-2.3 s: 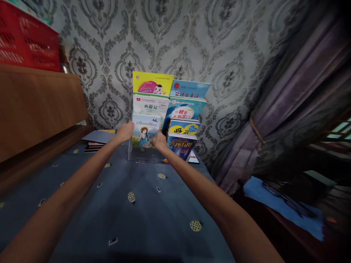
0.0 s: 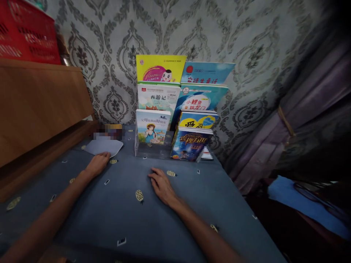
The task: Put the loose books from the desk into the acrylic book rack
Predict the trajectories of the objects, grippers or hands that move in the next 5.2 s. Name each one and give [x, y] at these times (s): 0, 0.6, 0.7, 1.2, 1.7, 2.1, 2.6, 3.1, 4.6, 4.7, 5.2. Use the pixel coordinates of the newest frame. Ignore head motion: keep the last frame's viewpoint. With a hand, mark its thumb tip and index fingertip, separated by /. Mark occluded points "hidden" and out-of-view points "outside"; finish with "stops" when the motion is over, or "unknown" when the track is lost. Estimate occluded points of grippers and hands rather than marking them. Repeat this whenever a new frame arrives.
plain grey notebook: [103, 148] [118, 170] [119, 170] [143, 182] [156, 186] [155, 186] [157, 190] [154, 191] [155, 201] [155, 205] [150, 207]
left hand: [107, 158]/[110, 159] [115, 174]/[115, 169] [108, 168]/[108, 163] [132, 179]/[131, 176] [142, 184]/[144, 180] [141, 182]/[143, 177] [153, 183]/[156, 177] [138, 178]/[141, 172] [153, 200]/[150, 197] [153, 197]/[150, 195] [146, 184]/[138, 191]
right hand: [152, 180]/[147, 176] [152, 180]/[146, 177] [152, 179]/[146, 177] [152, 180]/[145, 175] [152, 182]/[152, 172] [163, 177]/[161, 169] [161, 181]/[162, 175] [168, 190]/[166, 180] [176, 204]/[174, 198] [177, 204]/[175, 200] [175, 189]/[173, 183]

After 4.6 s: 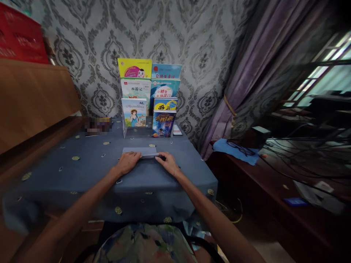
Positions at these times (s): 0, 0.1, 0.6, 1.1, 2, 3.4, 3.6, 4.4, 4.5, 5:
left hand: [140, 157]/[139, 158] [140, 155]/[138, 157] [134, 141]/[129, 149] [128, 149]/[126, 154] [131, 147]/[133, 146] [145, 168]/[155, 170] [140, 159]/[147, 159] [126, 168]/[131, 166] stops
right hand: [156, 158]/[154, 156] [156, 157]/[155, 157] [153, 146]/[153, 146] [146, 141]/[147, 140] [145, 148]/[140, 144] [147, 149]/[146, 142] [147, 148]/[146, 142] [148, 148]/[146, 143] [147, 148]/[145, 144] [137, 149]/[135, 145]

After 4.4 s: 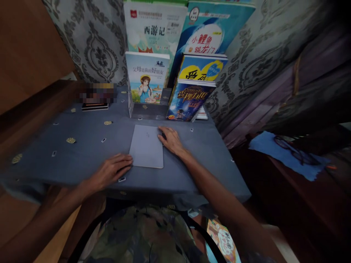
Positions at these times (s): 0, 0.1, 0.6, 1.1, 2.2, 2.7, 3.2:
plain grey notebook: [147, 145] [147, 146] [146, 147] [146, 146] [143, 143] [141, 141] [141, 141]
left hand: [129, 166]/[136, 162] [129, 168]/[136, 163] [129, 166]/[135, 163] [128, 166]/[134, 164] [136, 148]/[135, 148] [151, 150]/[146, 152] [152, 152]/[147, 151]
right hand: [159, 135]/[157, 128] [159, 135]/[155, 129] [145, 136]/[142, 129] [154, 169]/[145, 160] [143, 181]/[133, 174] [176, 142]/[169, 137] [166, 145]/[160, 141]

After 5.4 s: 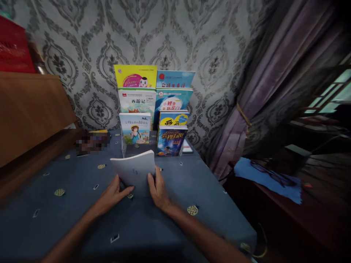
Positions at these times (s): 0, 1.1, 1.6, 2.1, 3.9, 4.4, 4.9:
plain grey notebook: [135, 174] [138, 138] [135, 119] [136, 151] [137, 156] [136, 136] [133, 117]
right hand: [150, 173]/[146, 165] [150, 145]/[147, 145] [149, 126]/[148, 128] [148, 159]/[147, 159] [147, 165]/[146, 166] [146, 144]/[148, 148] [147, 125]/[146, 128]

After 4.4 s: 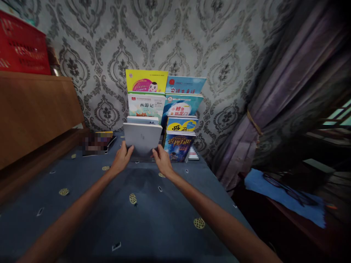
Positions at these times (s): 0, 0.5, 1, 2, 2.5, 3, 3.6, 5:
plain grey notebook: [142, 140] [140, 120] [140, 128] [142, 133] stops
black book with colourful pictures: [98, 143] [98, 143] [98, 143] [98, 143] [98, 143] [98, 143] [98, 143] [100, 158]
left hand: [133, 146]/[131, 146] [129, 126]/[126, 130] [129, 131]/[129, 132] [131, 133]/[130, 133] [130, 134]/[130, 133] [129, 140]/[131, 136] [129, 144]/[131, 135] [98, 170]/[101, 163]
right hand: [153, 149]/[154, 153] [154, 130]/[153, 132] [153, 135]/[151, 134] [152, 139]/[153, 132] [152, 141]/[153, 133] [151, 145]/[154, 135] [151, 146]/[153, 135] [141, 180]/[135, 179]

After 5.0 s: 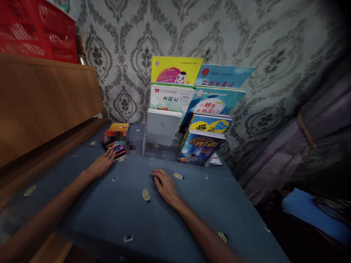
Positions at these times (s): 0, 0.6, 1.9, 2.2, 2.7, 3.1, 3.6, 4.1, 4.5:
black book with colourful pictures: [116, 149] [118, 166] [155, 201] [155, 200] [154, 203] [157, 201] [158, 201] [157, 201] [156, 206]
left hand: [113, 160]/[117, 154] [111, 171]/[109, 162] [145, 201]/[146, 187] [145, 201]/[146, 185] [153, 182]/[153, 173] [166, 188]/[170, 182] [161, 241]/[173, 228] [161, 240]/[170, 229] [150, 239]/[160, 228]
right hand: [155, 178]/[149, 176] [155, 178]/[148, 176] [141, 181]/[135, 174] [158, 180]/[154, 171] [168, 184]/[164, 175] [174, 181]/[168, 168] [171, 182]/[165, 171] [171, 197]/[163, 188] [173, 233]/[163, 218]

